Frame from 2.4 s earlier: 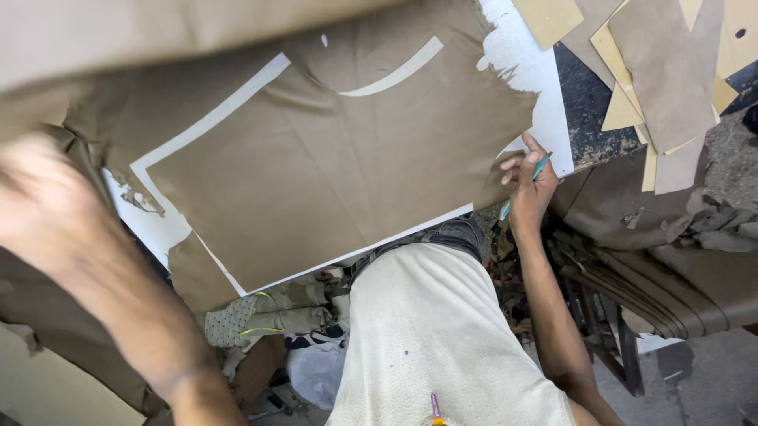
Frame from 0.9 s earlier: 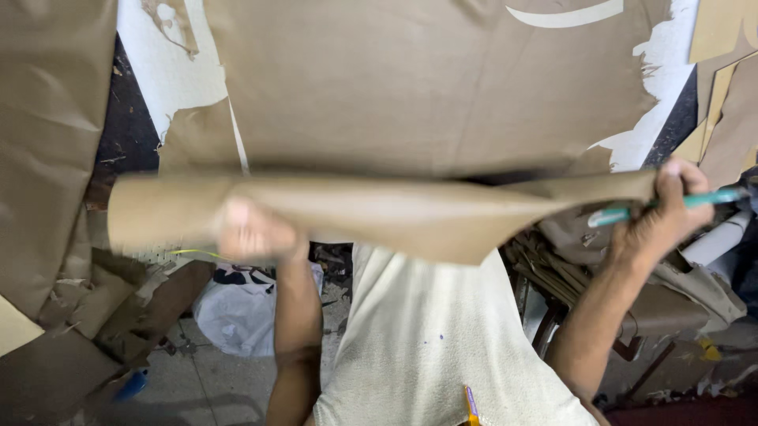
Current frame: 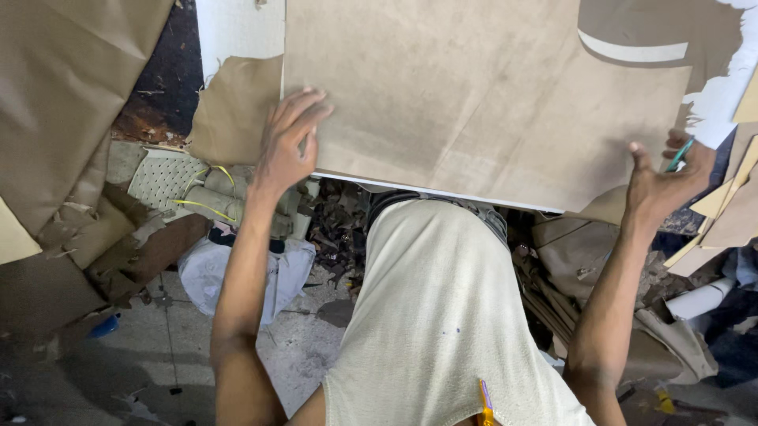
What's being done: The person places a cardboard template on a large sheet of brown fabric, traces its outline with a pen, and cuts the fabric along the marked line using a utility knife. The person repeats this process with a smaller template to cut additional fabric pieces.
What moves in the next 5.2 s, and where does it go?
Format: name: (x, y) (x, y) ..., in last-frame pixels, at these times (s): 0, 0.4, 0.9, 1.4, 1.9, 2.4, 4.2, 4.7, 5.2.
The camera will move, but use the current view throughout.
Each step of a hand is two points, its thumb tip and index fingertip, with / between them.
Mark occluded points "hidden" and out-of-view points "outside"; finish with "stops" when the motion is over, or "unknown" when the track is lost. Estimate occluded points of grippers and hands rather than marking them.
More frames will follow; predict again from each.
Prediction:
teal utility knife: (680, 155) (574, 204) (585, 198) (589, 199) (675, 163) (673, 130) (504, 127) outside outside
large cut brown leather panel: (474, 92) (461, 111) (476, 96) (466, 104) (430, 96) (455, 84) (448, 94) outside hidden
large cut brown leather panel: (464, 91) (464, 91) (464, 91) (464, 91) hidden hidden (406, 1) hidden hidden
left hand: (309, 131)/(328, 106) (310, 167)/(318, 155) (338, 79)/(321, 103) (335, 87)/(322, 100) (282, 139)/(287, 123) (302, 101)/(281, 90) (334, 129)/(338, 112) (389, 196)/(391, 190) (365, 203)/(354, 190)
right hand: (632, 152)/(666, 141) (537, 215)/(564, 181) (549, 204)/(570, 177) (553, 199)/(573, 183) (641, 149)/(671, 145) (643, 127)/(666, 135) (474, 132)/(475, 89) outside outside

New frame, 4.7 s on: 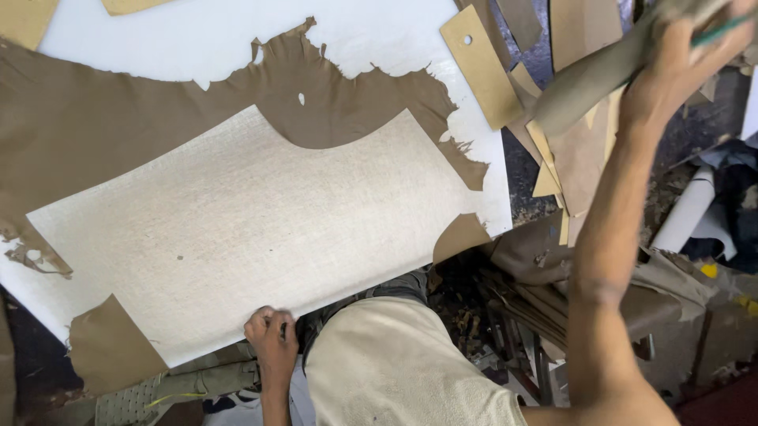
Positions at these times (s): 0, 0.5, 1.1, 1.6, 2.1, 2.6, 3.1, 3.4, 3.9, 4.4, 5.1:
teal utility knife: (718, 31) (429, 39) (381, 215) (397, 208) (435, 81) (450, 92) (528, 185) (398, 214) (279, 237) (293, 227) (408, 227)
large ragged brown leather remnant: (201, 109) (201, 109) (201, 109) (201, 109) (147, 98) (170, 114) (289, 233) (296, 233) (274, 248) (271, 241) (271, 241)
small brown leather offcut with thin strip: (110, 346) (110, 346) (122, 327) outside outside stops
left hand: (291, 322)/(288, 318) (272, 342)/(254, 338) (147, 344)/(121, 356) outside unknown
right hand: (729, 11)/outside (429, 45)/(422, 36) (393, 224)/(385, 206) (405, 216)/(404, 206) (392, 71)/(434, 66) (435, 93)/(452, 99) (523, 200)/(534, 192) (398, 209)/(398, 213) (280, 221)/(254, 213) (297, 223)/(275, 207) (400, 223)/(393, 205)

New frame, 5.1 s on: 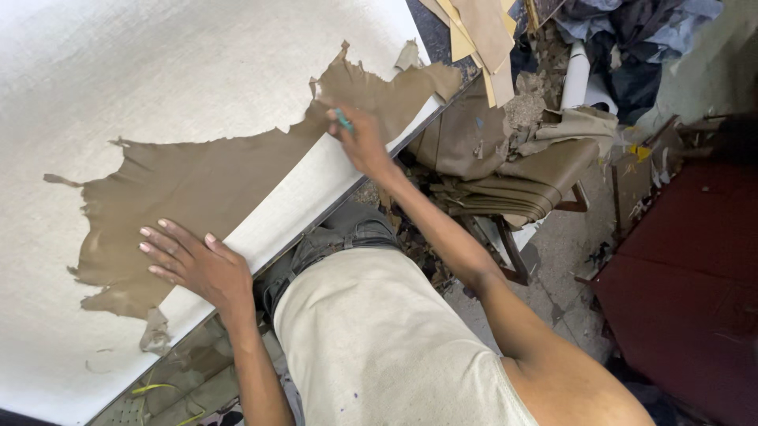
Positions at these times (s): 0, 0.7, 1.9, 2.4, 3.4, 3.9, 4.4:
teal utility knife: (343, 121) (461, 23) (457, 23) (463, 2) (398, 80) (328, 131) (350, 89)
large ragged brown leather remnant: (201, 189) (196, 171) stops
small curved cardboard template: hidden hidden (426, 15) outside (318, 71) (211, 109) outside
small curved leather piece: hidden outside outside outside (280, 56) (247, 47) (263, 57)
left hand: (198, 238)/(149, 230) (262, 161)/(261, 144) outside outside (162, 148)/(133, 122) (155, 300)/(120, 293) (166, 287)/(156, 288)
right hand: (334, 120)/(320, 101) (442, 35)/outside (436, 39)/outside (440, 29)/outside (376, 55)/(382, 59) (297, 112)/(304, 120) (324, 68)/(327, 58)

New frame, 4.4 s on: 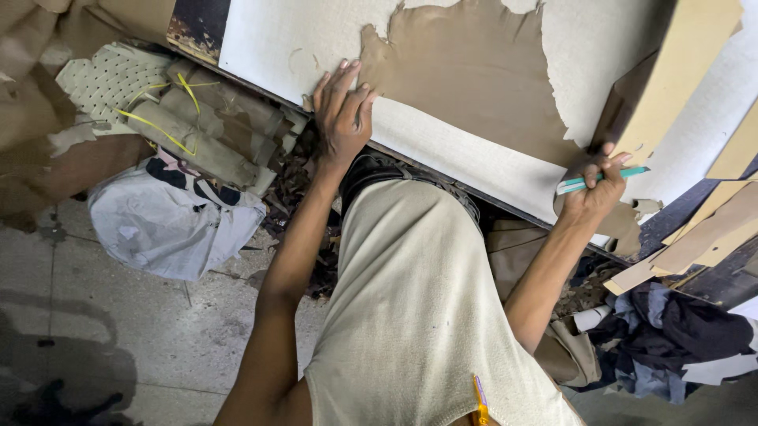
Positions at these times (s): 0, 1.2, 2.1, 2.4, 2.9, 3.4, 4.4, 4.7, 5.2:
teal utility knife: (602, 179) (549, 168) (416, 66) (406, 60) (391, 33) (383, 34) (588, 138) (583, 164) (574, 161)
large ragged brown leather remnant: (474, 77) (474, 77) (524, 82) (529, 75) (513, 43) (480, 30) stops
small curved cardboard template: (675, 77) (478, 99) (481, 94) (486, 94) (489, 97) (482, 88) (466, 94) (473, 98) (469, 93)
left hand: (370, 94)/(369, 86) (374, 104)/(374, 78) (366, 108)/(359, 119) (359, 108)/(354, 116) (352, 112)/(345, 101) (397, 119)/(391, 84) (378, 112)/(375, 79) (386, 107)/(391, 84) (374, 101)/(381, 85)
right hand: (615, 152)/(623, 151) (527, 148)/(528, 159) (384, 64)/(402, 68) (382, 61)/(400, 61) (368, 49)/(387, 36) (376, 59)/(389, 41) (555, 128)/(569, 127) (552, 154)/(566, 151) (543, 150)/(559, 144)

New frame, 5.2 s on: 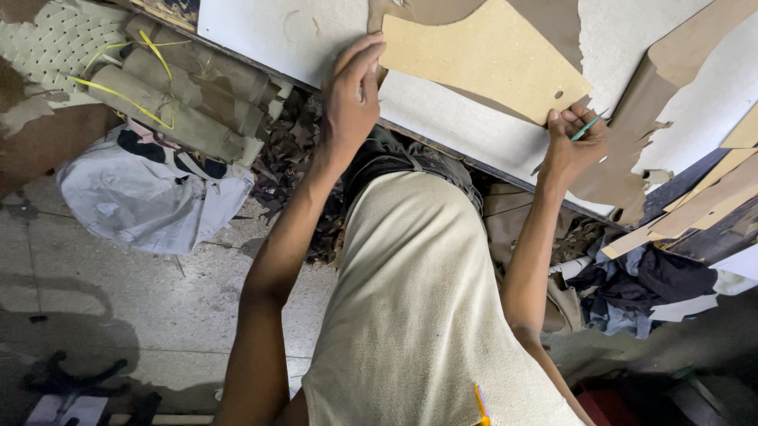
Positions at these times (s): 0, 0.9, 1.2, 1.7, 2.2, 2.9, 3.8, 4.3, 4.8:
teal utility knife: (586, 128) (559, 144) (553, 146) (559, 139) (577, 96) (571, 94) (608, 88) hidden hidden
small curved cardboard template: (486, 57) (486, 75) (478, 71) (488, 68) (500, 59) stops
left hand: (376, 65)/(384, 46) (362, 66)/(372, 41) (360, 65)/(371, 43) (362, 72)/(378, 50) (494, 143)/(532, 116) (489, 152)/(522, 127) (516, 158)/(556, 122) (522, 167)/(555, 124) (489, 123)/(520, 109)
right hand: (554, 116)/(572, 109) (524, 126)/(554, 112) (524, 128)/(550, 114) (536, 119)/(555, 110) (553, 91)/(565, 101) (567, 89)/(577, 92) (612, 66)/(622, 65) unknown

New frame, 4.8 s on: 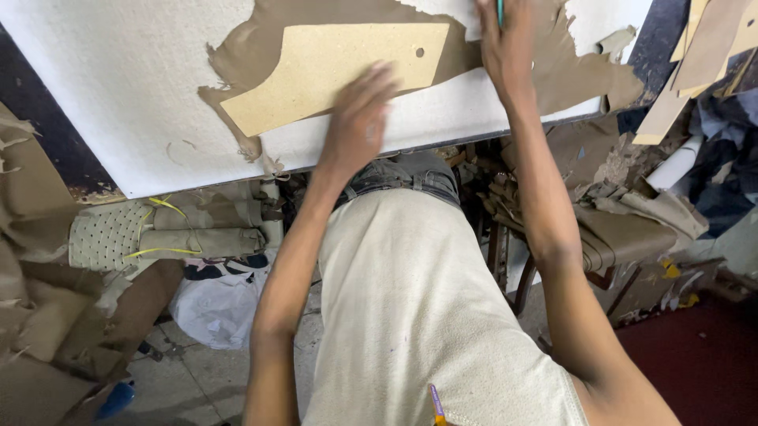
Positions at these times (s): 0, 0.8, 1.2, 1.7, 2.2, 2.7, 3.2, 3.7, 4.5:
teal utility knife: hidden (459, 94) (462, 83) (466, 58) (430, 53) (265, 87) (348, 36) outside (478, 40)
small curved cardboard template: (329, 69) (347, 68) (346, 69) (387, 65) (344, 73) (343, 66) stops
left hand: (387, 111)/(399, 84) (257, 144)/(257, 135) (262, 143)/(259, 131) (373, 160)/(369, 156) (325, 140)/(294, 119) (377, 138)/(333, 100) (356, 130)/(338, 80) (320, 127)/(343, 67) (346, 131)/(325, 79)

